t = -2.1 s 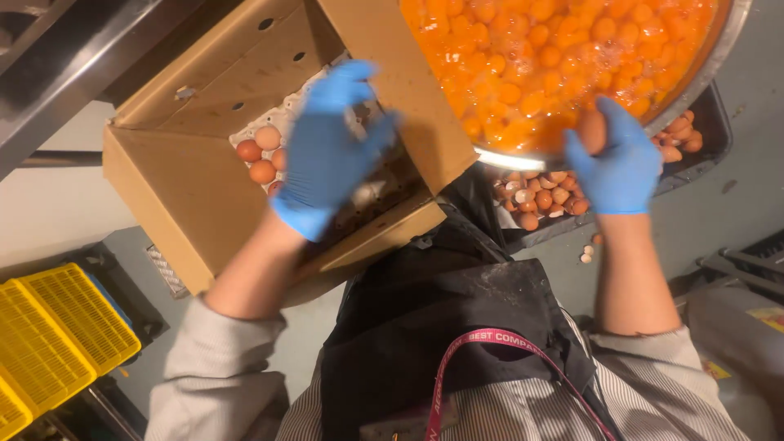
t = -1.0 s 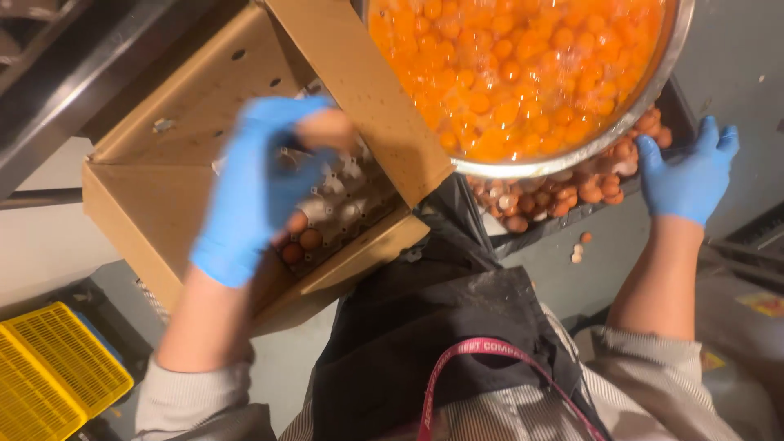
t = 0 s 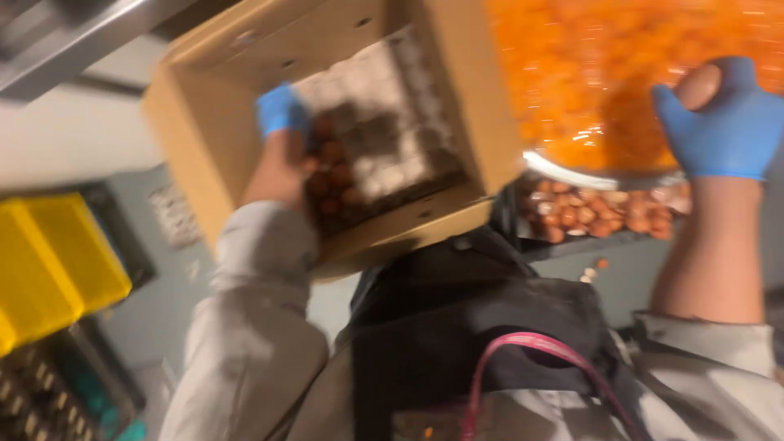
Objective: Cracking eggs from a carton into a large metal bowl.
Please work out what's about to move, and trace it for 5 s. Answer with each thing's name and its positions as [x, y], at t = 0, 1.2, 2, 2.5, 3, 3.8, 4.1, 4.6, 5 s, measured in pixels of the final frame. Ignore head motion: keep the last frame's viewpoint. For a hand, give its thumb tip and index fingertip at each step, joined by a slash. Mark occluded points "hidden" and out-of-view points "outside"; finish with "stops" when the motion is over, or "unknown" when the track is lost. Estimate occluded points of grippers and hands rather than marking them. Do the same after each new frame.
brown egg: hidden [678, 156] [743, 168] hidden hidden hidden hidden hidden hidden
brown egg: hidden hidden [321, 134] [565, 157] [684, 126] [783, 182] hidden hidden hidden
brown egg: [301, 154] [301, 154] [301, 154] [301, 154] [306, 139] [315, 116] [489, 130] [685, 154] [702, 98]
left hand: [293, 105]/[292, 106] [372, 137]/[355, 119] [321, 137]/[319, 135] [578, 173]/[572, 136] [332, 139]/[317, 150] [315, 130]/[294, 123] [467, 156]/[465, 123] [363, 123]/[338, 106] [334, 142]/[334, 135]
right hand: [669, 101]/[710, 82] [657, 149]/[696, 126] [738, 166]/[771, 162] [548, 183]/[574, 138] [673, 145]/[699, 125] [767, 174]/[775, 176] [719, 176]/[771, 149] [661, 164]/[694, 141] [681, 115]/[686, 103]

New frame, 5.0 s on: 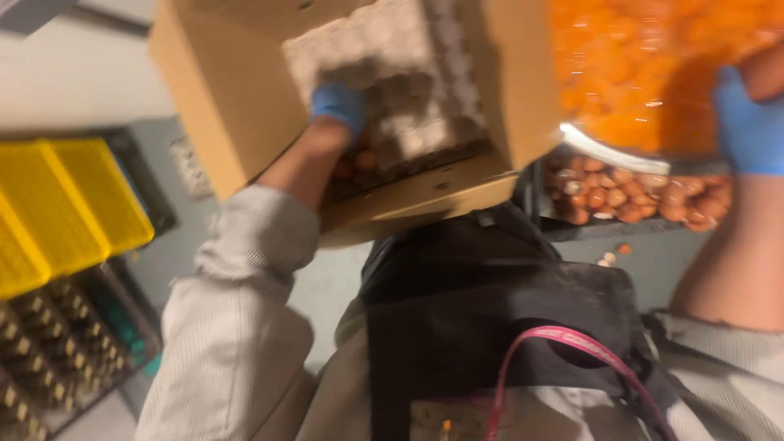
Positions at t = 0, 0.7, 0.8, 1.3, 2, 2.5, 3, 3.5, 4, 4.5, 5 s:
brown egg: hidden [612, 189] [605, 183] [738, 105] outside hidden hidden hidden hidden hidden hidden
brown egg: [364, 154] [364, 154] [364, 154] [363, 158] [365, 112] [627, 157] [748, 129] outside hidden hidden hidden
brown egg: [343, 141] [343, 141] [343, 141] [343, 141] [343, 141] [343, 141] [343, 141] [347, 112] [351, 81] [633, 174] [729, 110]
left hand: [345, 107]/[345, 99] [604, 212]/[607, 135] [609, 216]/[609, 166] [390, 140]/[366, 129] [372, 121]/[365, 105] [595, 174]/[652, 78] [352, 122]/[332, 137] [324, 132]/[321, 124] [354, 99]/[358, 61] [633, 196]/[640, 122] [368, 168]/[352, 156]
right hand: [734, 91]/[741, 77] [593, 212]/[653, 167] [580, 199]/[612, 152] [710, 115]/[769, 82] outside [600, 188]/[646, 129] [711, 137]/[768, 117] outside [756, 161]/[783, 152] [577, 209]/[612, 167] [700, 116]/[746, 88]

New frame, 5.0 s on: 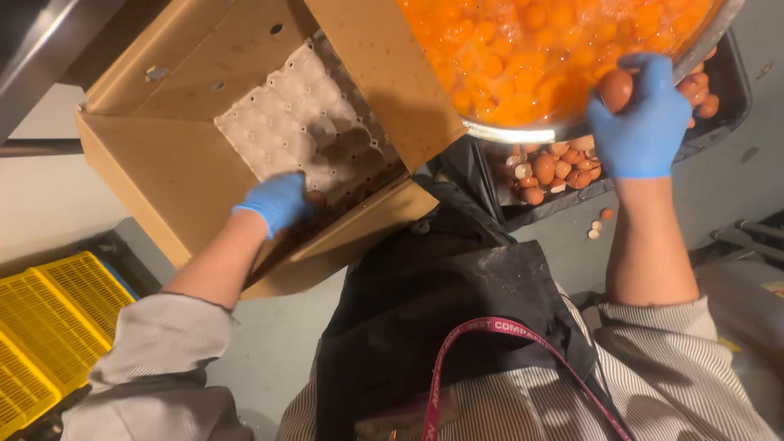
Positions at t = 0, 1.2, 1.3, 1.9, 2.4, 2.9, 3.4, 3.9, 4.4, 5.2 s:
brown egg: [315, 200] [514, 139] [568, 113] [614, 15] [697, 145] hidden hidden hidden hidden hidden
brown egg: [287, 205] [287, 205] [287, 205] [292, 186] [296, 168] [487, 139] [586, 87] [650, 28] hidden hidden
brown egg: [299, 222] [299, 222] [299, 222] [299, 222] [299, 222] [299, 222] [318, 209] [352, 186] [431, 131] [603, 45]
left hand: [318, 205]/[302, 197] [477, 176]/[470, 134] [416, 133]/[396, 98] [290, 204]/[282, 205] [301, 183]/[295, 172] [474, 184]/[476, 119] [305, 205]/[299, 195] [290, 199]/[289, 195] [431, 169]/[424, 91] [335, 198]/[350, 180]
right hand: [593, 100]/[624, 67] [490, 141]/[502, 103] [546, 121]/[561, 86] [590, 28]/[631, 6] [698, 130]/[712, 125] [475, 199]/[471, 138] [572, 110]/[594, 82] [626, 48]/[649, 19] [600, 126]/[662, 85] [576, 52]/[615, 29]

